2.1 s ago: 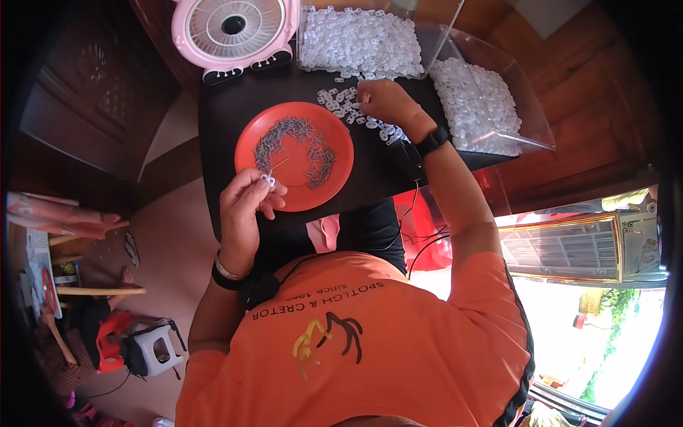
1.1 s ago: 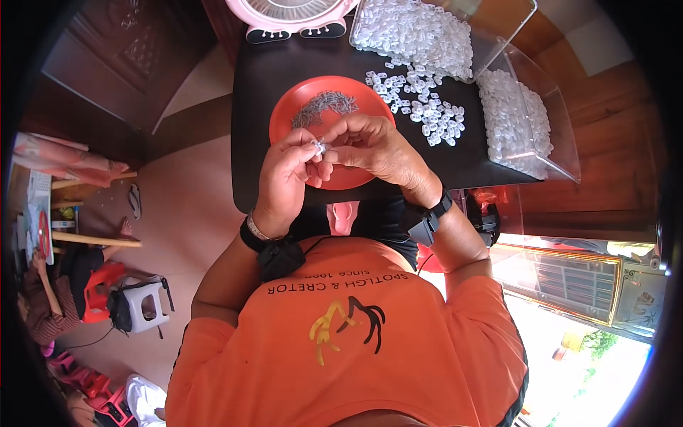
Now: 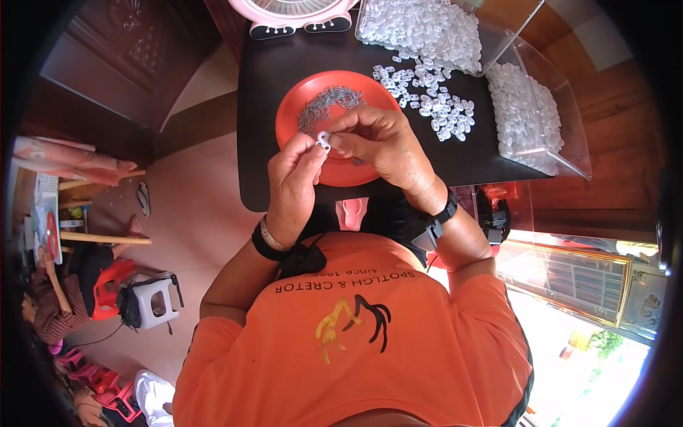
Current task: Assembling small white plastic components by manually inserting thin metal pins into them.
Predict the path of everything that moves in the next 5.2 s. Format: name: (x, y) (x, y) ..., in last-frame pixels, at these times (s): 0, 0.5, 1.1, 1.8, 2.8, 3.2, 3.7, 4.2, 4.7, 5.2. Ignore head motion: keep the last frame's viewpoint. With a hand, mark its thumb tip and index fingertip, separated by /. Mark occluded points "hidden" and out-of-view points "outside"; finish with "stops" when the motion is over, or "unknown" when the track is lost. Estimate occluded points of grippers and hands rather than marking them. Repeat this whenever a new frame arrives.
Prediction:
small white plastic piece: (324, 138) (325, 142) (328, 154) hidden hidden hidden hidden hidden hidden hidden
left hand: (320, 146)/(320, 160) (317, 145)/(328, 155) (311, 147)/(327, 160) (312, 153)/(326, 166) (304, 161)/(319, 167) (308, 162)/(323, 169) unknown
right hand: (335, 140)/(330, 134) (332, 157)/(328, 140) (326, 169)/(325, 145) (379, 134)/(382, 116) (419, 80)/(417, 80) (415, 78)/(414, 78) (412, 80)/(410, 78) (409, 79)/(405, 74) (344, 155)/(343, 149) (352, 159)/(350, 148)

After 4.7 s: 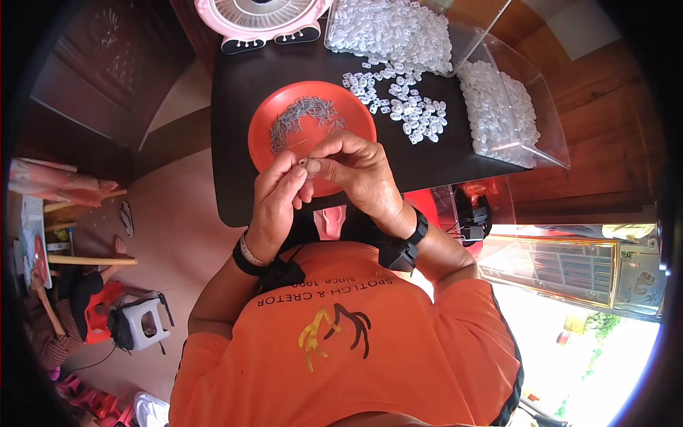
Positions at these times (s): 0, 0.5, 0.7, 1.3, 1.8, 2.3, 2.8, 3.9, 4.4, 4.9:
small white plastic piece: (304, 162) (294, 168) (272, 166) (279, 173) (281, 173) (279, 174) (289, 166) (300, 170) (289, 166) (287, 170)
left hand: (300, 164)/(311, 174) (290, 166)/(294, 180) (269, 166)/(273, 179) (275, 174)/(280, 186) (276, 177)/(282, 187) (275, 176)/(281, 188) (289, 166)/(291, 180) (299, 172)/(296, 186) (289, 167)/(291, 181) (285, 170)/(287, 184)
right hand: (315, 166)/(313, 161) (324, 169)/(321, 159) (346, 142)/(344, 134) (332, 160)/(329, 151) (337, 139)/(331, 132) (329, 139)/(328, 132) (314, 134)/(309, 136) (301, 161)/(310, 165) (359, 107)/(357, 107) (399, 105)/(399, 100)

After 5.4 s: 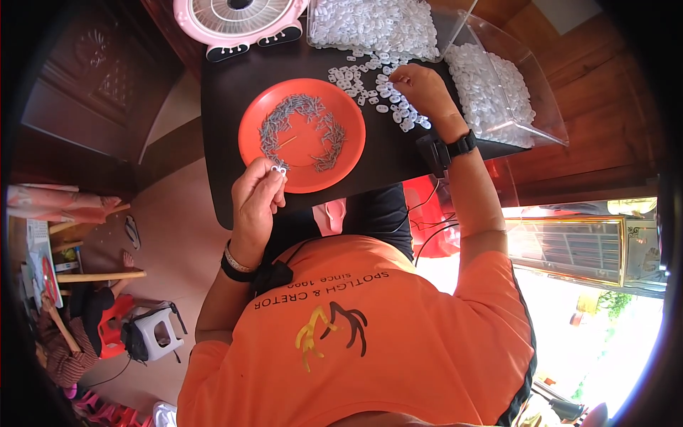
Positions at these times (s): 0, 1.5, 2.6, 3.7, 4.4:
small white plastic piece: hidden (379, 77) (289, 146) (288, 157) (291, 166)
left hand: (277, 170)/(280, 184) (288, 172)/(291, 186) (279, 163)/(282, 176) (281, 160)/(291, 170) (272, 160)/(290, 173)
right hand: (395, 85)/(393, 80) (380, 85)/(379, 79) (300, 143)/(294, 139) (295, 171)/(291, 155) (292, 178)/(283, 155)

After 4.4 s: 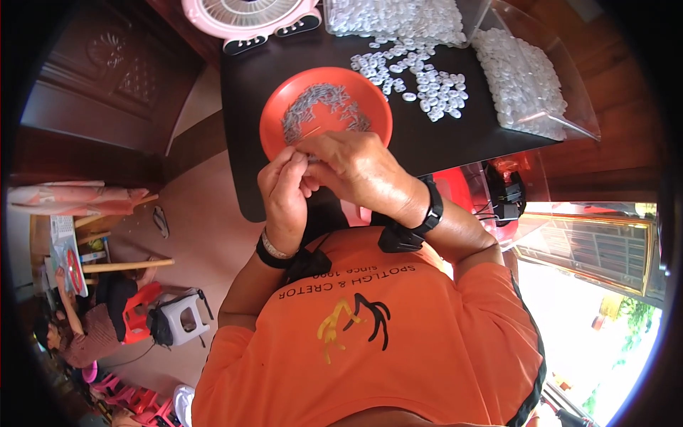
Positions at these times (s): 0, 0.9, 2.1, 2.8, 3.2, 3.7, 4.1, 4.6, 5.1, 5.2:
small white plastic piece: hidden hidden (338, 170) (323, 159) (301, 155) (296, 161) (298, 160) (311, 151) (314, 154) (316, 155)
left hand: (294, 152)/(313, 164) (294, 158)/(311, 164) (327, 162)/(340, 171) (317, 154)/(325, 162) (295, 156)/(303, 165) (292, 162)/(298, 171) (295, 161)/(301, 172) (311, 150)/(315, 162) (312, 154)/(316, 168) (313, 154)/(316, 168)
right hand: (315, 170)/(305, 147) (477, 47)/(476, 39) (347, 178)/(343, 165) (329, 170)/(326, 153) (346, 104)/(338, 97) (335, 106)/(335, 101) (338, 98)/(335, 89) (324, 122)/(328, 128) (316, 140)/(322, 147) (315, 141)/(322, 148)

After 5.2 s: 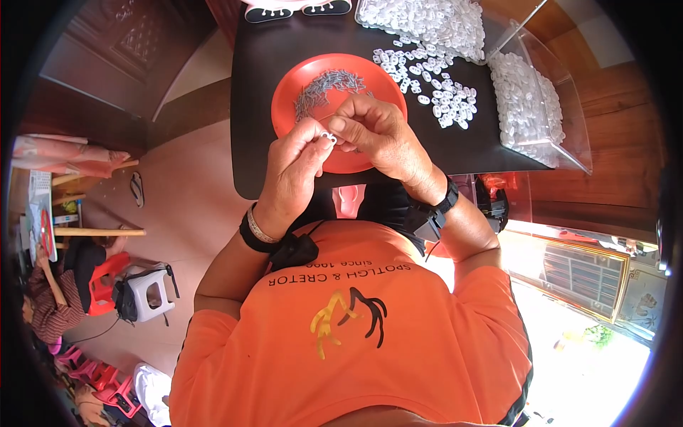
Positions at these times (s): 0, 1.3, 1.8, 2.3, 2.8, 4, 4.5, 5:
small white plastic piece: hidden (427, 99) (424, 94) (370, 100) (328, 118) (331, 123) (324, 133) (327, 139)
left hand: (328, 137)/(327, 152) (328, 139)/(321, 152) (321, 138)/(316, 155) (337, 144)/(338, 152) (311, 134)/(319, 145) (320, 138)/(318, 152) (318, 136)/(318, 156) (309, 129)/(321, 144)
right hand: (334, 124)/(337, 132) (342, 130)/(341, 133) (424, 98)/(426, 91) (374, 96)/(366, 89) (336, 121)/(329, 113) (340, 127)/(333, 115) (332, 137)/(326, 129) (318, 154)/(320, 127)

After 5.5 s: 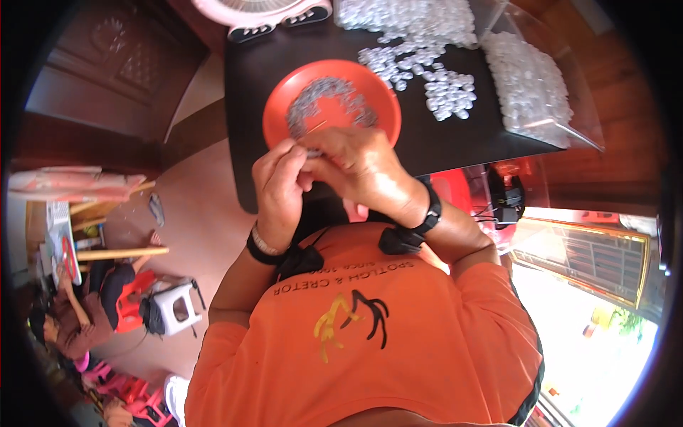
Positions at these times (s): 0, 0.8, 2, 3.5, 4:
small white plastic piece: hidden hidden hidden (291, 153) (306, 141)
left hand: (295, 147)/(309, 159) (303, 143)/(317, 151) (299, 149)/(313, 157) (288, 154)/(299, 170) (303, 144)/(315, 159)
right hand: (311, 166)/(308, 149) (473, 40)/(471, 33) (418, 64)/(419, 61) (343, 94)/(340, 90) (330, 112)/(328, 116)

